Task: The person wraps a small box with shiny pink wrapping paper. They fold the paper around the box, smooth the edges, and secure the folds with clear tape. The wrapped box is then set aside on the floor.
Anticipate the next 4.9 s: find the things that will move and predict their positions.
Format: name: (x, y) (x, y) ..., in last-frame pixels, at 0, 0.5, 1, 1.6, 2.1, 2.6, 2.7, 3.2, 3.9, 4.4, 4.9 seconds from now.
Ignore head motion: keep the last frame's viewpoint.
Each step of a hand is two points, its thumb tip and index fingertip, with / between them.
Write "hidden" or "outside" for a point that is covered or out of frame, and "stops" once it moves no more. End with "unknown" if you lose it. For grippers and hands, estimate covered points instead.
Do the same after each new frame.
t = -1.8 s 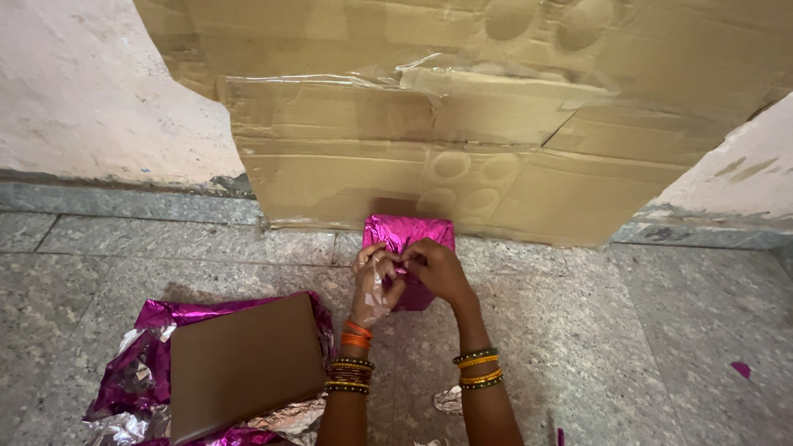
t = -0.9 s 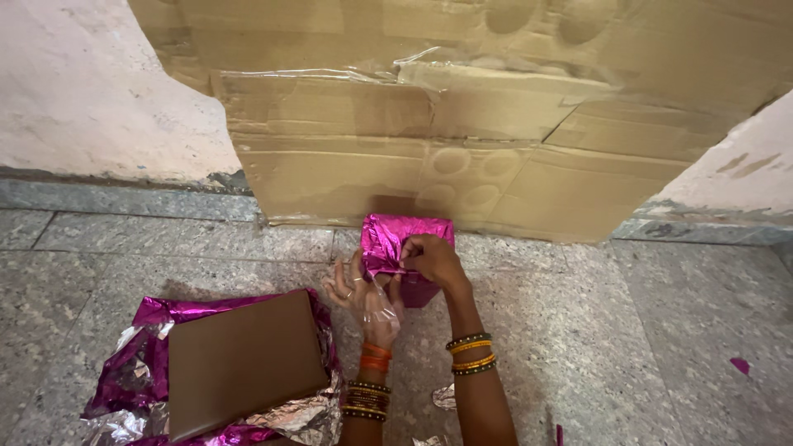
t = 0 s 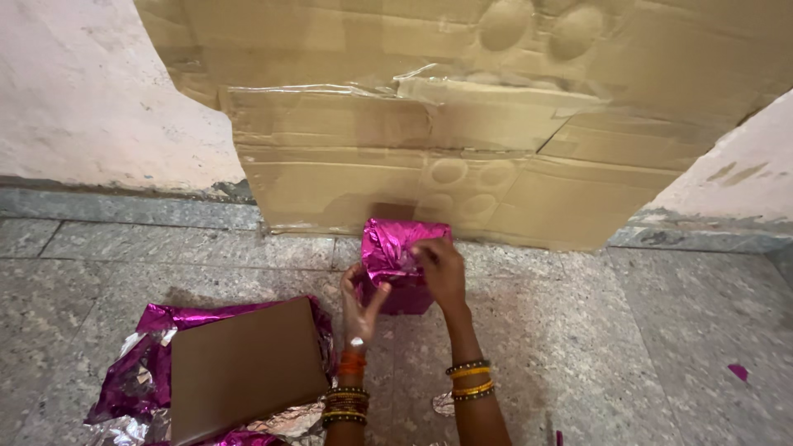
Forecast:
box wrapped in shiny pink paper: (404, 260) (401, 262) (391, 294) (401, 304) (396, 313) (415, 291) (416, 294) (400, 294) (373, 297) (375, 297) (379, 301)
left hand: (386, 285)/(360, 261) (343, 262)/(349, 255) (345, 307)/(353, 308) (343, 282)/(336, 293) (336, 291)/(342, 298) (307, 288)/(341, 282) (307, 291)/(337, 288) (323, 297)/(331, 274) (300, 304)/(322, 289) (300, 306)/(320, 292) (301, 311)/(318, 297)
right hand: (416, 253)/(414, 245) (451, 256)/(440, 259) (471, 277)/(454, 273) (460, 303)/(440, 310) (460, 304)/(444, 315) (495, 307)/(471, 290) (491, 309)/(476, 293) (471, 306)/(467, 278) (484, 290)/(448, 259) (483, 284)/(457, 260) (470, 275)/(449, 271)

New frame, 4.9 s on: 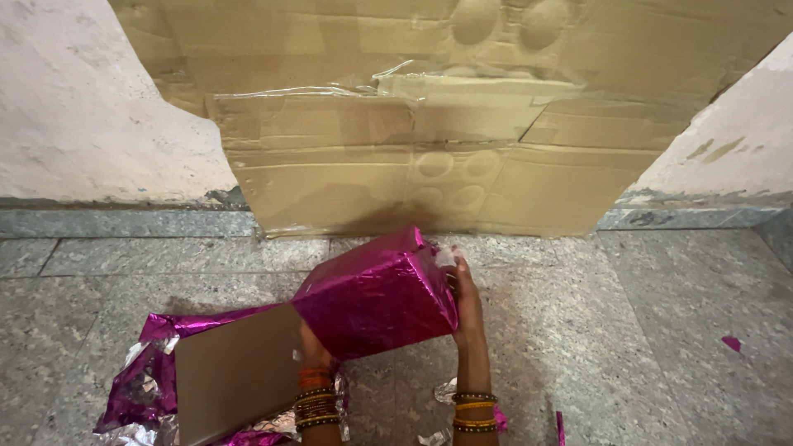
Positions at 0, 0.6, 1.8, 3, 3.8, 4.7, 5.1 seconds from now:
box wrapped in shiny pink paper: (378, 296) (377, 296) (372, 302) (371, 302) (416, 292) (404, 274) (397, 280)
left hand: (303, 310)/(320, 296) (300, 301)/(322, 291) (303, 303)/(324, 293) (303, 301)/(325, 293) (301, 272)/(343, 263) (341, 269)/(346, 254) (331, 276)/(332, 275)
right hand: (463, 265)/(444, 262) (437, 282)/(434, 266) (426, 280)/(423, 255) (430, 283)/(429, 251) (466, 297)/(448, 287) (464, 291)/(436, 286) (455, 281)/(435, 285)

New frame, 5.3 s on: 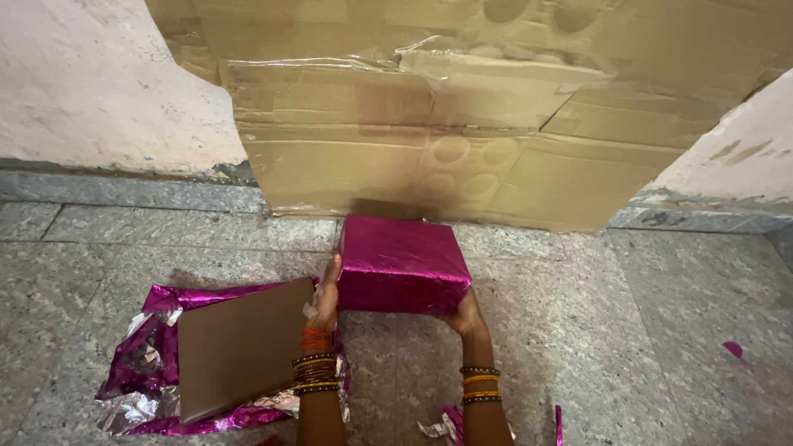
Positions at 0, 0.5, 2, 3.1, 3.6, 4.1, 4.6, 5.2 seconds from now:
box wrapped in shiny pink paper: (401, 265) (404, 277) (380, 230) (391, 226) stops
flat brown box: (245, 348) (245, 348) (245, 348) (245, 348) (245, 348) (258, 335) (267, 332) (199, 274)
crumpled pink foil sheet: (152, 353) (152, 353) (152, 353) (152, 353) (152, 353) (163, 357) (174, 359) (302, 341)
left hand: (335, 258)/(334, 256) (328, 273)/(336, 262) (329, 257)/(326, 247) (307, 259)/(302, 248) (223, 336)/(173, 355) (193, 355)/(164, 381) (228, 339)/(217, 345) (163, 311)/(162, 303)
right hand: (458, 268)/(440, 270) (465, 276)/(450, 272) (429, 248)/(414, 245) (452, 284)/(446, 283) (321, 312)/(329, 306) (331, 307)/(334, 301) (339, 310)/(344, 298) (371, 300)/(367, 295)

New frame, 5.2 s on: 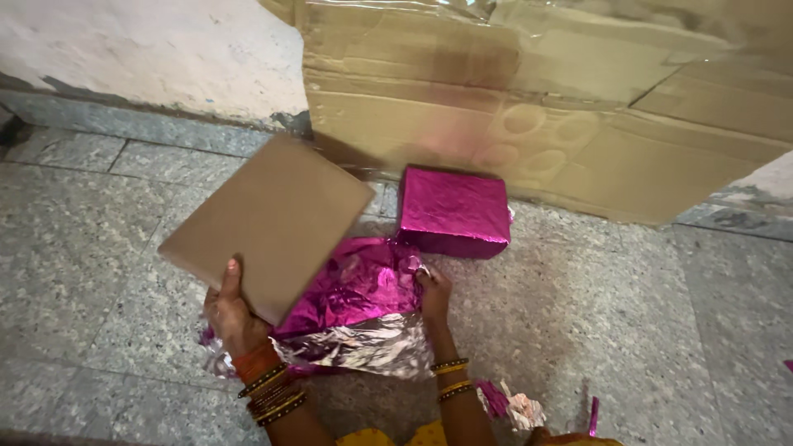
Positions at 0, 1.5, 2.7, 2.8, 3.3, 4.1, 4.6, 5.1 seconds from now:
flat brown box: (269, 227) (345, 277) stops
crumpled pink foil sheet: (351, 305) (478, 250) (499, 260) (497, 268) (524, 278) (467, 251) (456, 250) (456, 227)
left hand: (234, 260)/(230, 252) (390, 227)/(366, 221) (465, 213)/(447, 201) (455, 217)/(441, 212) (422, 202)/(421, 206) (394, 207)/(387, 219) (374, 211)/(362, 217) (473, 241)/(461, 214)
right hand: (419, 273)/(416, 267) (577, 241)/(577, 235) (470, 217)/(473, 210) (465, 224)/(471, 217) (501, 234)/(507, 226) (518, 233)/(528, 215) (478, 245)/(482, 232) (489, 239)/(492, 233)

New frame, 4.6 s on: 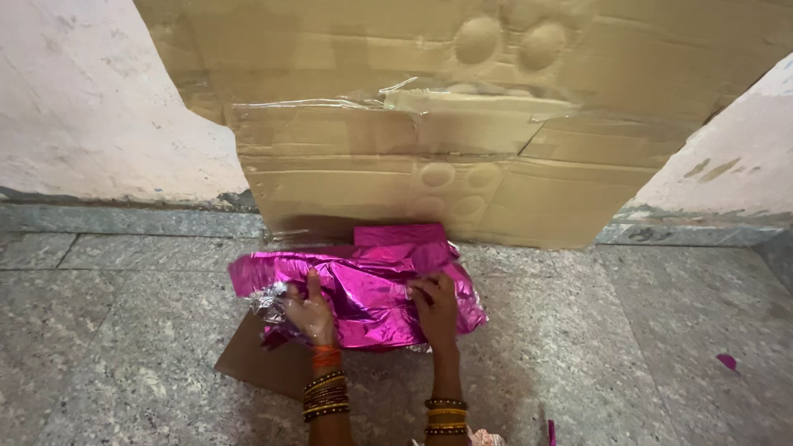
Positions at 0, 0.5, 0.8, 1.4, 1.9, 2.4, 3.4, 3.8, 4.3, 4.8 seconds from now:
crumpled pink foil sheet: (365, 297) (360, 276) (363, 277) (365, 281) (355, 284) (353, 303) stops
piece of clear tape: hidden hidden (436, 281) (447, 287) (459, 287) (404, 275) (397, 287) (398, 281) (407, 286) (389, 297)
left hand: (314, 270)/(306, 277) (408, 287)/(395, 263) (393, 293)/(377, 272) (398, 296)/(386, 272) (395, 279)/(385, 264) (403, 280)/(402, 275) (384, 278)/(389, 283) (386, 279)/(389, 289) (377, 283)/(378, 287) (373, 282)/(381, 286)
right hand: (412, 290)/(413, 278) (422, 284)/(423, 278) (435, 278)/(434, 276) (451, 298)/(450, 293) (450, 292)/(447, 285) (421, 283)/(416, 279) (409, 284)/(407, 280) (409, 281)/(408, 278) (425, 280)/(423, 277) (396, 294)/(393, 285)

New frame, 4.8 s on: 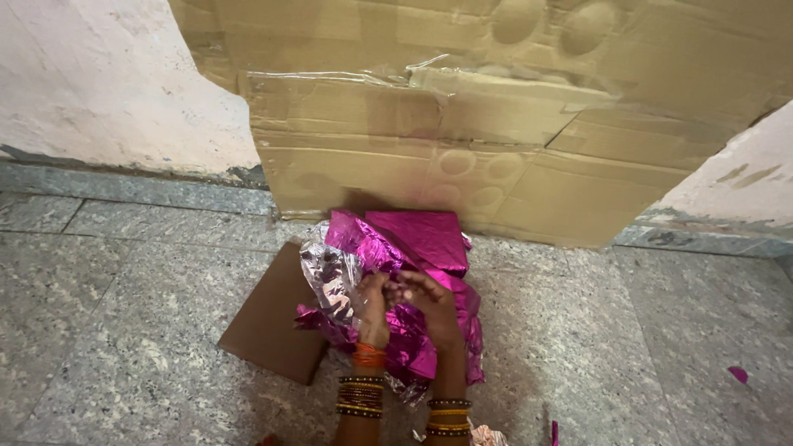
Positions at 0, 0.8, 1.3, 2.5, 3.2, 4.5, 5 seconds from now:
piece of clear tape: (398, 290) (412, 287) (411, 283) (400, 274) (404, 275) (396, 284) (415, 280)
left hand: (382, 273)/(390, 278) (387, 273)/(396, 275) (403, 287)/(409, 277) (391, 281)/(392, 269) (386, 273)/(393, 269) (384, 276)/(387, 278) (380, 274)/(385, 278)
right hand: (407, 288)/(404, 277) (428, 277)/(419, 284) (413, 280)/(415, 272) (407, 282)/(422, 259) (398, 289)/(412, 255) (401, 295)/(401, 280) (435, 287)/(433, 273)

